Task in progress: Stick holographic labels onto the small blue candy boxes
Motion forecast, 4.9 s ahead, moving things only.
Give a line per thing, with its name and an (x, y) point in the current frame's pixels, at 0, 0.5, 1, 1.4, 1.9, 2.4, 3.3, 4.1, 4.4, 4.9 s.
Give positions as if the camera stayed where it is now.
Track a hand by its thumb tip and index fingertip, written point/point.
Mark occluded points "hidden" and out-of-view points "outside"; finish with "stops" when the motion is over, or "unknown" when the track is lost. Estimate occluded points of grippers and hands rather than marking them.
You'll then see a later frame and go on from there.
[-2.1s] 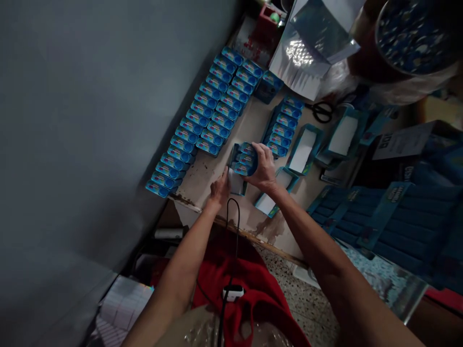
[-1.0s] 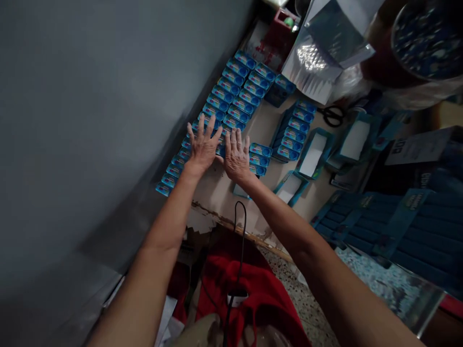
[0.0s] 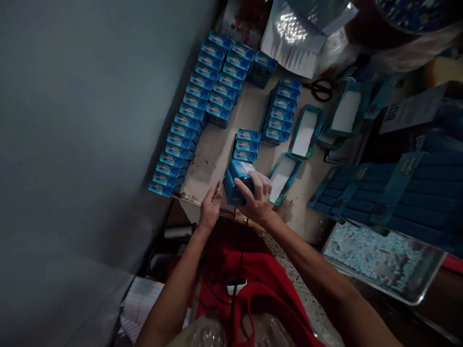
bunch of blue candy boxes: (239, 182) (244, 179) (243, 171) stops
bunch of blue candy boxes: (166, 179) (166, 179) (166, 179) (172, 170) (161, 176) (267, 190) (295, 166) (300, 165) stops
bunch of blue candy boxes: (177, 151) (177, 151) (177, 151) (177, 151) (177, 151) (177, 151) (177, 151) (176, 157) (178, 168) (289, 200)
left hand: (219, 192)/(219, 181) (235, 190)/(235, 176) (240, 174)/(236, 161) (180, 179)/(179, 171) (162, 171)/(159, 165) (223, 196)/(223, 195) (266, 195)/(268, 184) (172, 145)/(170, 140) (166, 145)/(169, 146) (275, 213)/(277, 189)
right hand: (233, 197)/(231, 181) (240, 194)/(231, 185) (239, 182)/(233, 164) (220, 185)/(216, 177) (162, 189)/(161, 169) (258, 211)/(297, 172) (286, 176)/(303, 154) (170, 168)/(175, 142) (176, 186)/(181, 143) (278, 209)/(306, 188)

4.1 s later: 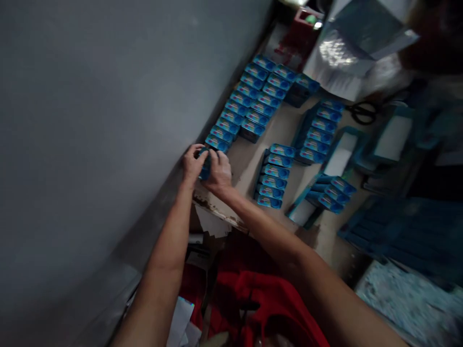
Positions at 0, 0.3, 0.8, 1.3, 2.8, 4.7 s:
bunch of blue candy boxes: (206, 164) (210, 176) (321, 223) (315, 213) (317, 206) (317, 206)
bunch of blue candy boxes: (221, 134) (221, 134) (221, 134) (221, 134) (218, 131) (359, 117)
teal candy display tray: (310, 202) (310, 202) (319, 203) (314, 199) (322, 195) (322, 195)
teal candy display tray: (341, 154) (341, 154) (341, 154) (341, 154) (341, 154) (330, 146)
left hand: (203, 152)/(202, 147) (206, 153)/(205, 154) (303, 235)/(307, 209) (301, 230)/(300, 207) (216, 127)/(215, 120) (335, 162)/(335, 160)
right hand: (198, 174)/(207, 150) (207, 193)/(217, 153) (307, 231)/(344, 213) (304, 225)/(321, 211) (211, 145)/(219, 117) (347, 130)/(378, 96)

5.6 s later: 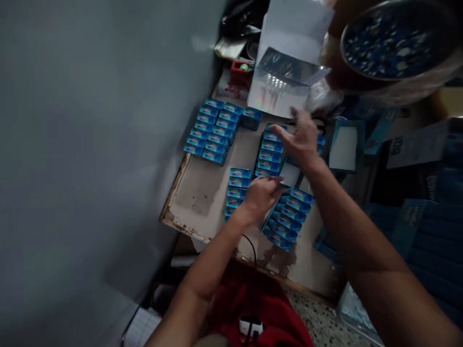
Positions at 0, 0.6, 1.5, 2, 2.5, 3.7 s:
bunch of blue candy boxes: (216, 148) (214, 151) (310, 154) (296, 167) (298, 170) (304, 165)
teal candy display tray: (292, 166) (291, 166) (294, 178) (300, 161) (302, 159) (315, 155)
right hand: (263, 135)/(277, 114) (213, 157)/(216, 140) (301, 168)/(341, 125) (291, 177)/(306, 150) (298, 180)/(309, 159) (294, 177)/(308, 156)

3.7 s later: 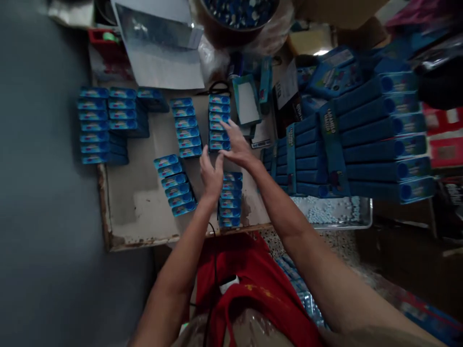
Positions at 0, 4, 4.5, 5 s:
teal candy display tray: (187, 127) (187, 136) (204, 127) (282, 160)
left hand: (220, 156)/(208, 148) (188, 147)/(197, 153) (175, 135)/(180, 136) unknown

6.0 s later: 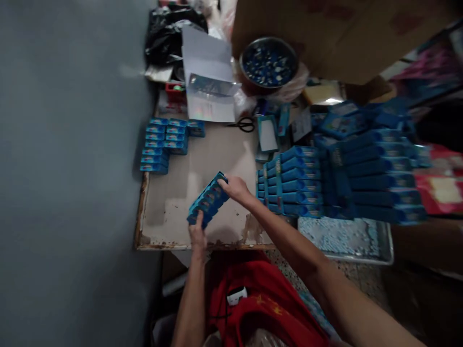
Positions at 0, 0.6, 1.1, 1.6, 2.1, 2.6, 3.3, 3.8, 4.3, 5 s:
teal candy display tray: (209, 201) (352, 174) (312, 183) stops
teal candy display tray: (268, 134) (268, 134) (268, 134) (266, 137) (195, 174) (196, 173) (191, 182) (184, 181) (173, 181) (173, 181)
bunch of blue candy boxes: (152, 160) (152, 160) (152, 160) (152, 160) (152, 160) (155, 161) (186, 167) (183, 167) (180, 165) (180, 165)
left hand: (201, 210)/(201, 210) (361, 137)/(322, 133) (253, 164)/(247, 160) (190, 224)/(186, 192) (172, 194)/(167, 188) (149, 163)/(149, 158) (194, 187)/(195, 184) (193, 192)/(192, 186) (178, 203)/(168, 200) (194, 200)/(186, 194)
right hand: (219, 181)/(222, 183) (360, 224)/(351, 212) (280, 235)/(281, 248) (245, 139)/(249, 144) (176, 180)/(180, 169) (158, 178)/(149, 161) (195, 178)/(188, 154) (194, 180)/(180, 160) (172, 156)/(175, 132) (176, 151)/(171, 131)

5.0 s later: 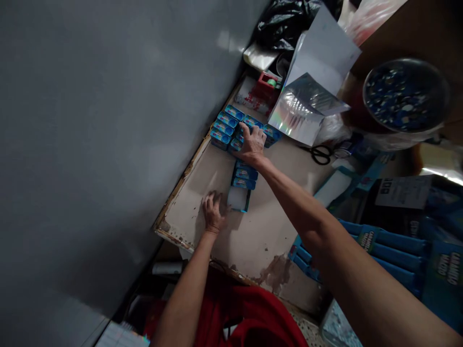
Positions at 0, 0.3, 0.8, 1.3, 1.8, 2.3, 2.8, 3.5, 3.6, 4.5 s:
teal candy display tray: (241, 189) (241, 189) (243, 189) (244, 179) (245, 188) (223, 228) stops
teal candy display tray: (333, 189) (333, 189) (333, 189) (333, 189) (342, 183) (277, 181) (280, 193) stops
bunch of blue candy boxes: (245, 174) (245, 174) (245, 174) (245, 174) (233, 195) (223, 213) (221, 208) stops
bunch of blue candy boxes: (241, 140) (253, 178) (242, 201) (238, 189) (231, 215) (223, 244) stops
bunch of blue candy boxes: (223, 129) (223, 129) (223, 129) (223, 129) (223, 129) (223, 129) (218, 129) (257, 155) (275, 160) (273, 164)
left hand: (228, 204)/(222, 194) (210, 208)/(208, 203) (236, 218)/(232, 199) (237, 196)/(229, 180) (268, 164)/(265, 148) (229, 191)/(223, 178) (206, 189)/(206, 177) (218, 177)/(219, 176) (246, 189)/(243, 185) (242, 145)/(236, 137)
right hand: (235, 145)/(242, 120) (247, 193)/(259, 152) (241, 211)/(231, 199) (233, 200)/(229, 180) (318, 179)/(330, 180) (251, 170)/(258, 164) (208, 143)/(213, 121) (254, 169)/(264, 136) (269, 173)/(286, 143) (265, 154)/(275, 135)

